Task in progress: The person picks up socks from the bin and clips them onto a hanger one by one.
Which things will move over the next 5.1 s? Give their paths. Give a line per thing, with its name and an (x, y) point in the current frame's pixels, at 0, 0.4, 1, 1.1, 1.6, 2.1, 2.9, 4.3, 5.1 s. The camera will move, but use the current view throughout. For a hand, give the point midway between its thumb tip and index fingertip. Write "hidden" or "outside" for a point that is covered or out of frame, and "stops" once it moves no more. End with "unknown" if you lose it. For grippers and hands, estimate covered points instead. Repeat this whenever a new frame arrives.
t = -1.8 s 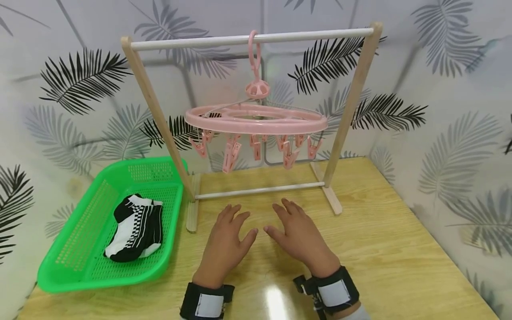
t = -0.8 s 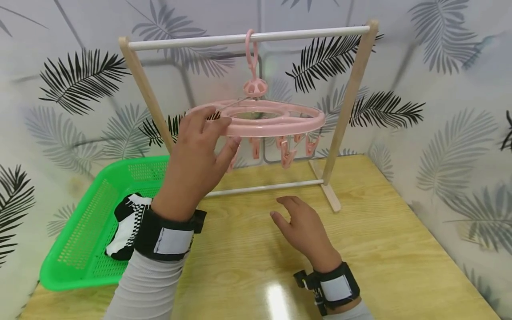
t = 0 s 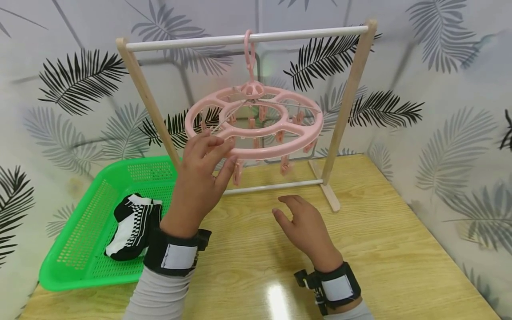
left hand: (237, 151) (237, 153) (240, 159) (239, 159) (240, 160) (245, 165) (248, 169) (135, 193) (144, 187)
right hand: (275, 202) (275, 201) (273, 201) (272, 201) (263, 195) (251, 172) (249, 172) (262, 182) (265, 183)

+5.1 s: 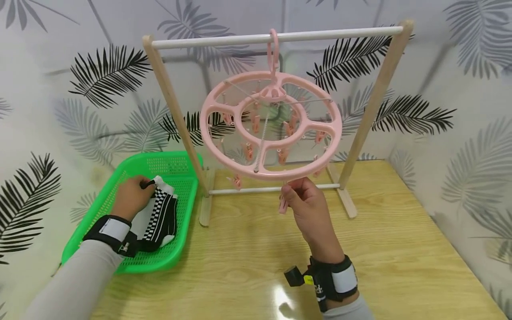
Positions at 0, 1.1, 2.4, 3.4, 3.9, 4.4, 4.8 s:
black and white checkered sock: (154, 214) (147, 208) (265, 233) (276, 234) (276, 232) (276, 229) (282, 226)
left hand: (162, 182) (148, 173) (262, 214) (269, 206) (240, 198) (179, 191) (169, 189)

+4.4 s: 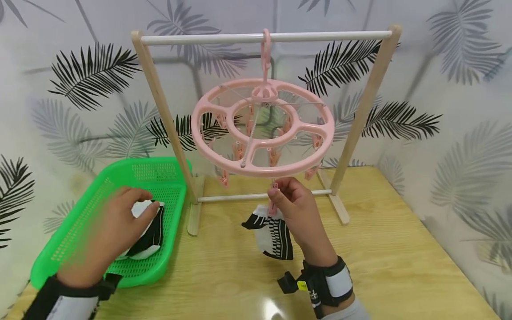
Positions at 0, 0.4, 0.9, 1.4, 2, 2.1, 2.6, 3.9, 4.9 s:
black and white checkered sock: (271, 233) (277, 230) (279, 229) (280, 228) (282, 221) (284, 221) (290, 206) (289, 201) (311, 189)
white sock: (142, 213) (136, 228) (142, 228) (148, 220) (172, 205) (173, 205) (183, 207) (228, 226) (221, 227)
left hand: (167, 196) (155, 196) (159, 200) (164, 190) (172, 182) (173, 182) (180, 184) (217, 200) (218, 200)
right hand: (270, 186) (276, 185) (276, 184) (277, 183) (283, 178) (284, 178) (292, 175) (302, 178) (238, 162)

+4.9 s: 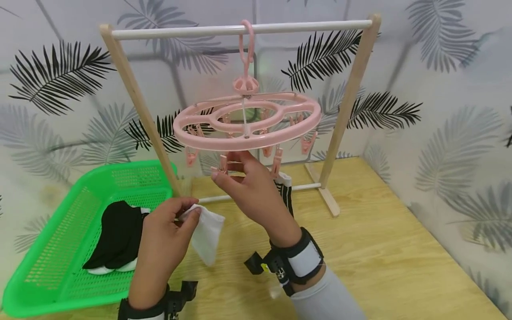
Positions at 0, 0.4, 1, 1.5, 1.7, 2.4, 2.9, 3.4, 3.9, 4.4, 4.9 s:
white sock: (206, 232) (204, 233) (224, 234) (246, 238) (250, 240) (252, 231) (253, 231) (255, 228) (258, 225) (262, 226) (274, 221)
left hand: (205, 202) (205, 201) (222, 205) (239, 208) (242, 209) (242, 206) (242, 206) (242, 203) (219, 196) (205, 159) (211, 166)
right hand: (223, 161) (225, 168) (236, 170) (248, 176) (252, 180) (252, 185) (252, 185) (252, 182) (257, 181) (262, 180) (272, 174)

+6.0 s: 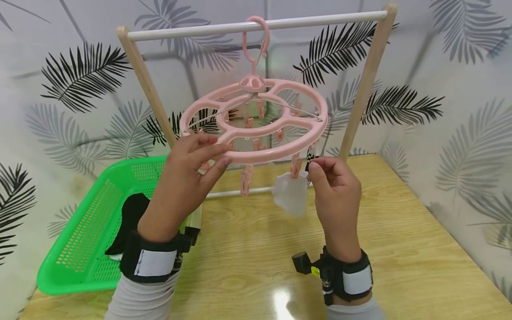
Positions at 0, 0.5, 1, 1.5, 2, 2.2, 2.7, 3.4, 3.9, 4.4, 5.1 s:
black sock: (129, 222) (129, 222) (129, 222) (129, 222) (129, 222) (129, 222) (129, 222) (143, 222) (146, 221) (148, 213) (173, 203)
left hand: (233, 156) (232, 158) (241, 166) (243, 167) (218, 154) (200, 150) (160, 161) (146, 192) (151, 192) (151, 181) (173, 169)
right hand: (306, 162) (262, 172) (251, 176) (254, 181) (256, 181) stops

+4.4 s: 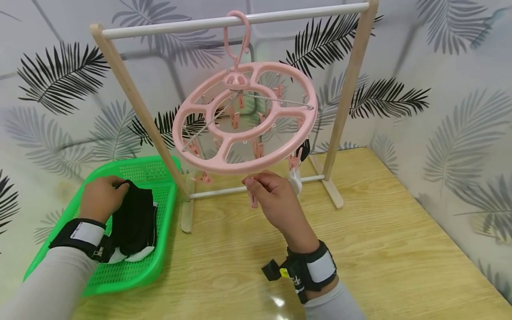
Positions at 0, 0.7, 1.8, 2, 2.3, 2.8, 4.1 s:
black sock: (132, 216) (147, 205) (242, 225) (241, 221) (249, 225) (249, 217) (256, 217)
left hand: (139, 182) (159, 170) (236, 198) (235, 198) (240, 198) (237, 194) (198, 157)

